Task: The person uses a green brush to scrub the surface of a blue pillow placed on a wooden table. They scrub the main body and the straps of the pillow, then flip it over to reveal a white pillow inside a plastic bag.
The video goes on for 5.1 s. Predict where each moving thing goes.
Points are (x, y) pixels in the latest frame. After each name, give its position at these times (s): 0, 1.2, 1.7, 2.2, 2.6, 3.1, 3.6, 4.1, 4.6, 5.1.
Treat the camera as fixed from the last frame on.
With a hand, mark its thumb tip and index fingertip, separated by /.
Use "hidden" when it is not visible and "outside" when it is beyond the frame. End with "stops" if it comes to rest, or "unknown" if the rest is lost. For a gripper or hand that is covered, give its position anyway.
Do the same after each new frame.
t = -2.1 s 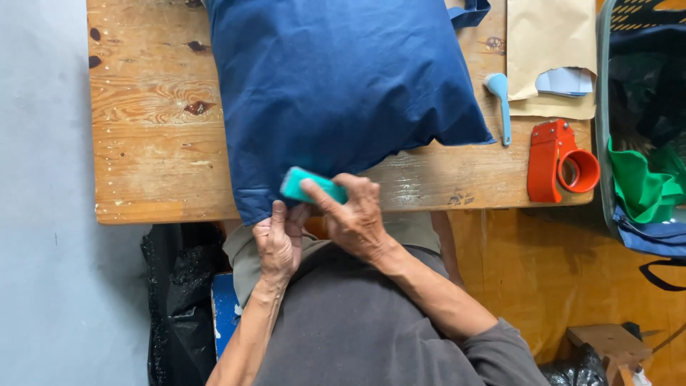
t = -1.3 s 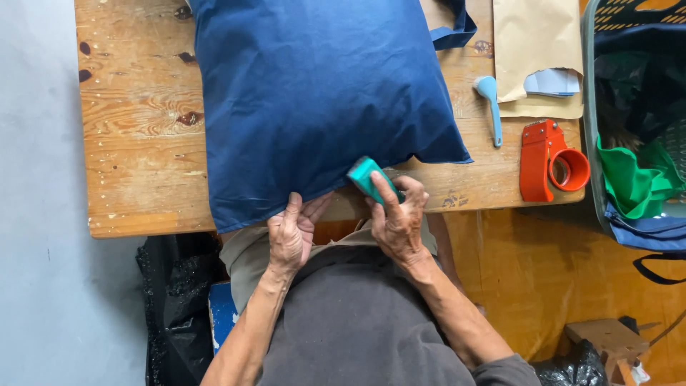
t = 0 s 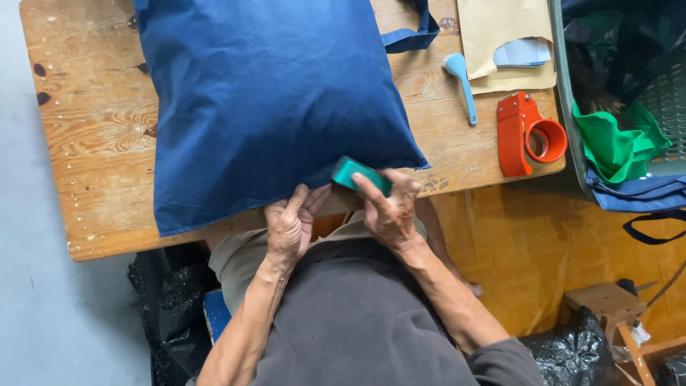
green scrub brush: (360, 177) (397, 168) (402, 164) (403, 175) (465, 142) (374, 61) (288, 87) (229, 131) (229, 156) (239, 168)
pillow in blue carry bag with clear front: (270, 86) (270, 63) (259, 64) (267, 59) (238, 38) (238, 31) (220, 19) (212, 29) (220, 20) (214, 27)
left hand: (305, 184)/(311, 182) (355, 169)/(369, 177) (379, 168)/(390, 174) (382, 173)/(394, 170) (219, 218)/(219, 211) (95, 140)/(83, 149) (184, 158)/(126, 183) (228, 146)/(225, 150) (235, 168)/(228, 150) (212, 187)/(220, 168)
right hand: (363, 190)/(354, 177) (401, 185)/(395, 168) (394, 181)/(401, 161) (398, 189)/(405, 170) (452, 156)/(484, 133) (374, 83)/(393, 43) (296, 110)/(286, 74) (241, 152)/(224, 120) (242, 174)/(219, 150) (250, 187)/(229, 161)

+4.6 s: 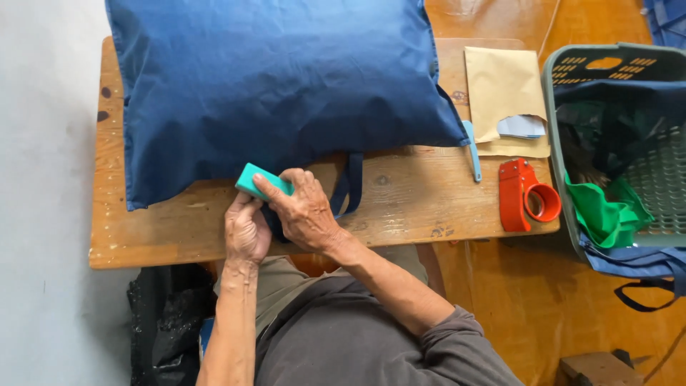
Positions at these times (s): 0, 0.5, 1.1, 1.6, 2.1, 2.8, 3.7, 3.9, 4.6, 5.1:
green scrub brush: (264, 184) (270, 196) (278, 233) (295, 238) (308, 210) (317, 241) (314, 255) (324, 248) (328, 227) (352, 165)
pillow in blue carry bag with clear front: (281, 75) (281, 81) (275, 101) (278, 99) (283, 99) (285, 99) (285, 109) (284, 110) (281, 111) (277, 111)
left hand: (261, 196)/(258, 180) (242, 210)/(252, 194) (210, 212)/(263, 178) (253, 206)/(269, 186) (280, 217)/(275, 193) (293, 236)/(298, 217) (284, 251)/(290, 244) (291, 248)/(294, 240) (294, 261)/(278, 255) (287, 270)/(271, 262)
right hand: (271, 202)/(257, 178) (276, 214)/(265, 188) (288, 249)/(271, 228) (306, 249)/(285, 236) (307, 233)/(315, 191) (318, 257)/(317, 223) (314, 273)/(308, 241) (323, 263)/(319, 233) (337, 242)/(318, 219) (366, 175)/(342, 165)

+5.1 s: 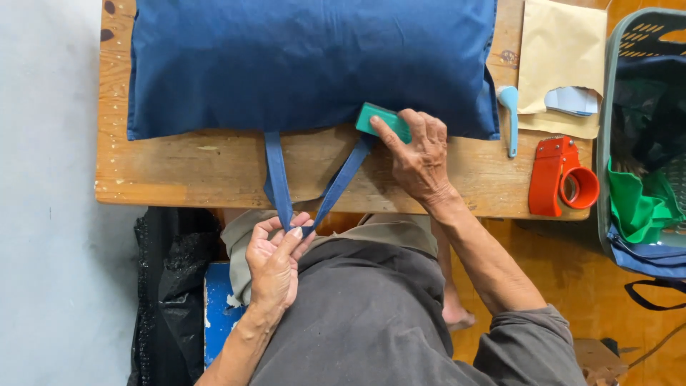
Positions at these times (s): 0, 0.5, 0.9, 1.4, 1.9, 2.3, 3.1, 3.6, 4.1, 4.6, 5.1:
green scrub brush: (384, 123) (374, 135) (411, 59) (412, 66) (357, 13) (331, 8) (369, 57) (371, 84) (364, 107) (312, 196) (369, 147)
pillow in blue carry bag with clear front: (313, 45) (311, 45) (314, 36) (329, 16) (318, 3) outside (313, 3) (311, 2) outside (316, 32) (324, 17)
left hand: (301, 228)/(285, 218) (294, 233)/(272, 226) (290, 186)/(287, 169) outside outside outside outside outside (281, 121)/(283, 131) (291, 196)/(293, 198) (328, 149)/(331, 112)
right hand: (397, 136)/(372, 121) (384, 153)/(374, 123) (412, 82)/(428, 45) (412, 91)/(427, 52) (365, 42)/outside (356, 33)/outside (364, 77)/(386, 45) (367, 103)/(388, 66) (358, 126)/(384, 82) (310, 218)/(315, 172) (364, 175)/(400, 118)

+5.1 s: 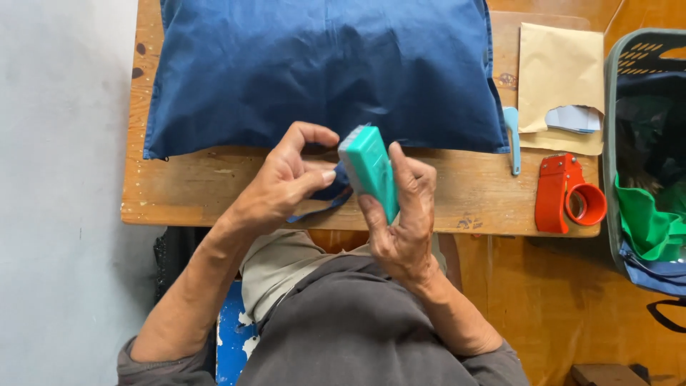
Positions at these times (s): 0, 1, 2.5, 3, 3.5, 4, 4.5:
green scrub brush: (370, 172) (347, 57) (337, 78) (400, 21) (362, 186) (564, 134) (544, 77)
pillow in blue carry bag with clear front: (327, 59) (319, 41) (324, 39) (320, 41) (317, 43) (331, 43) (332, 42)
left hand: (333, 174)/(336, 140) outside/(401, 2) outside/(396, 6) outside/(392, 4) outside/(396, 0) (373, 234)/(378, 220) (278, 189)/(253, 162)
right hand: (366, 197)/(397, 145) (348, 94)/(348, 52) (335, 110)/(342, 76) (407, 55)/outside (370, 209)/(360, 178) (556, 143)/(574, 129) (540, 90)/(546, 79)

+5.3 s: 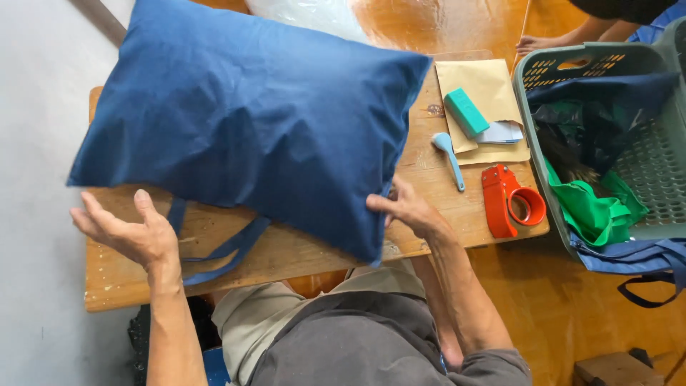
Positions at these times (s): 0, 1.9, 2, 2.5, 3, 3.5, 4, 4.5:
pillow in blue carry bag with clear front: (257, 123) hidden (200, 212) (183, 216) (188, 216) (247, 202) (312, 157) (292, 135)
right hand: (367, 201)/(367, 181) (289, 255)/(289, 211) (319, 189)/(330, 158) (308, 182)/(276, 211) (287, 58)/(303, 23) (308, 145)/(294, 129) (385, 162)/(420, 133) (377, 134)/(392, 153)

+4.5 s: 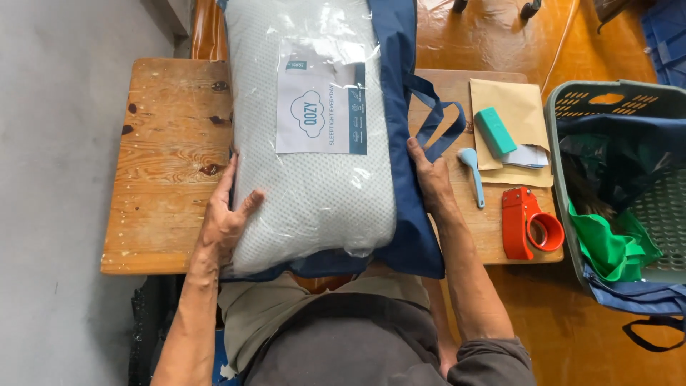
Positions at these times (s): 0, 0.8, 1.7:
left hand: (264, 191)/(236, 152) (289, 125)/(254, 76) (271, 65)/(231, 44)
right hand: (409, 139)/(418, 160) (380, 192)/(407, 146) (380, 173)/(407, 134)

